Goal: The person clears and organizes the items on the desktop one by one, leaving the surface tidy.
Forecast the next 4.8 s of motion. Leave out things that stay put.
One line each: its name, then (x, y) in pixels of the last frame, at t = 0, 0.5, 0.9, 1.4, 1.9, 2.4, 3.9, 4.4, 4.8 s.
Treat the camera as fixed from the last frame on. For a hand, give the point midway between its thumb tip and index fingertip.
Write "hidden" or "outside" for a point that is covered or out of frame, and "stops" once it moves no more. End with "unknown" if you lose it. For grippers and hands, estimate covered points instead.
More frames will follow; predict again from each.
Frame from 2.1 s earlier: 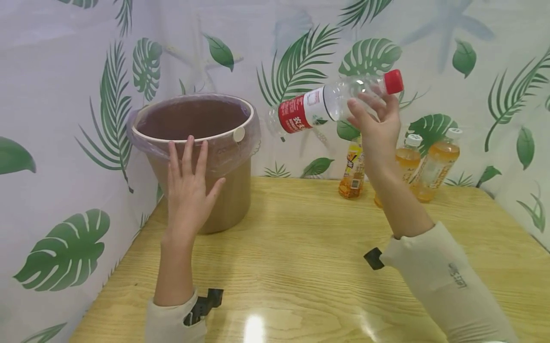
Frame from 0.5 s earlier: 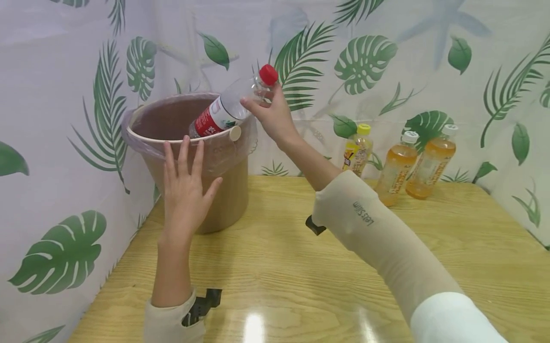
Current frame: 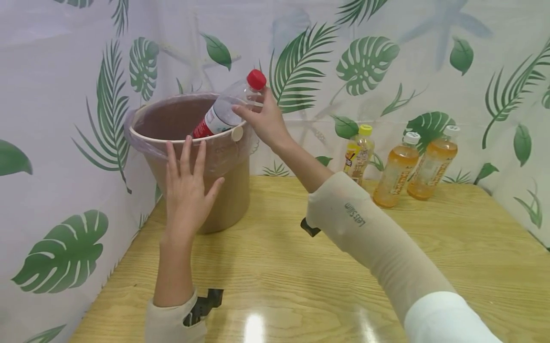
right hand: (254, 103) (250, 109) (258, 110) (292, 117) (341, 124) (391, 134) (404, 152) stops

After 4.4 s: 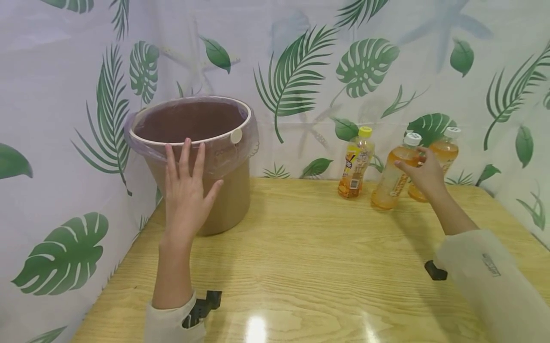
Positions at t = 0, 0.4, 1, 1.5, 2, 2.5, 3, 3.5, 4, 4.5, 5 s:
orange bottle with white cap: (396, 172) (397, 171) (388, 166) (380, 162) (366, 149) (350, 131) (330, 110) (309, 88) (279, 80) (249, 95) (232, 108)

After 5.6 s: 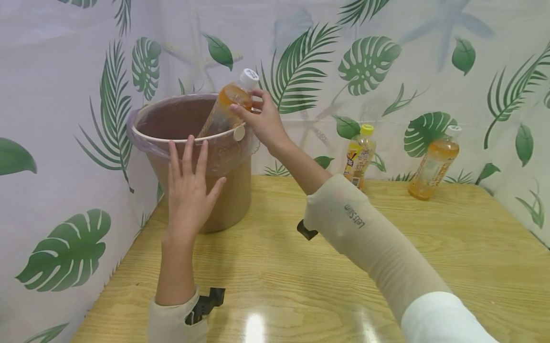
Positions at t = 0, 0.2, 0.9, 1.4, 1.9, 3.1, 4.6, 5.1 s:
right hand: (253, 105) (251, 107) (286, 110) (329, 116) (360, 125) (366, 144) (369, 143) (365, 136)

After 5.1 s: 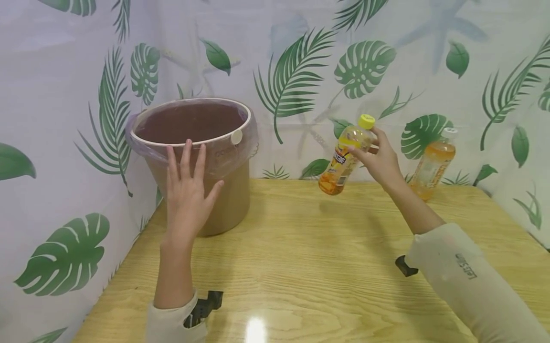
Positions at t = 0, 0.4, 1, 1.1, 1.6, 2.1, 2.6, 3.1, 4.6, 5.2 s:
iced tea bottle with yellow cap: (346, 156) (340, 151) (333, 141) (331, 139) (324, 129) (321, 114) (318, 93) (296, 82) (236, 107) (227, 112)
right hand: (361, 138) (357, 132) (353, 123) (352, 121) (347, 113) (350, 102) (355, 87) (335, 80) (270, 98) (259, 103)

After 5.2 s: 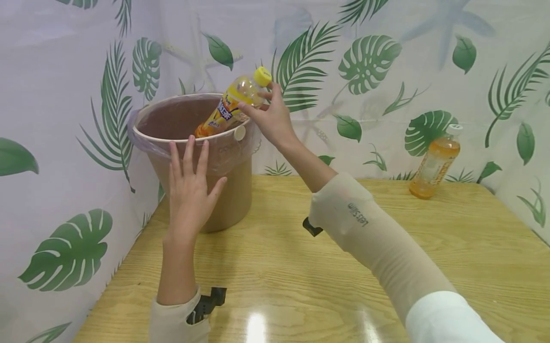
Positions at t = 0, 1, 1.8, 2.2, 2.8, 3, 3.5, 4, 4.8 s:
orange bottle with white cap: (436, 162) (436, 162) (436, 162) (436, 162) (436, 162) (436, 162) (436, 161) (430, 162) (417, 162)
right hand: (262, 99) (284, 111) (375, 121) (426, 130) (447, 144) (447, 145) (442, 146) (435, 147) (423, 146)

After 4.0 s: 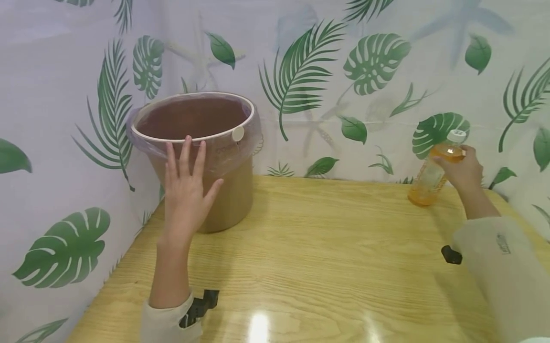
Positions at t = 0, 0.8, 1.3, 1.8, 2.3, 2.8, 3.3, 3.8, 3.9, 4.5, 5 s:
orange bottle with white cap: (436, 170) (420, 171) (411, 176) (398, 176) (382, 168) (368, 159) (355, 153) (340, 143) (337, 140) (321, 106) (299, 76)
right hand: (444, 151) (431, 149) (425, 155) (417, 155) (405, 147) (388, 140) (378, 133) (370, 125) (368, 122) (359, 94) (342, 70)

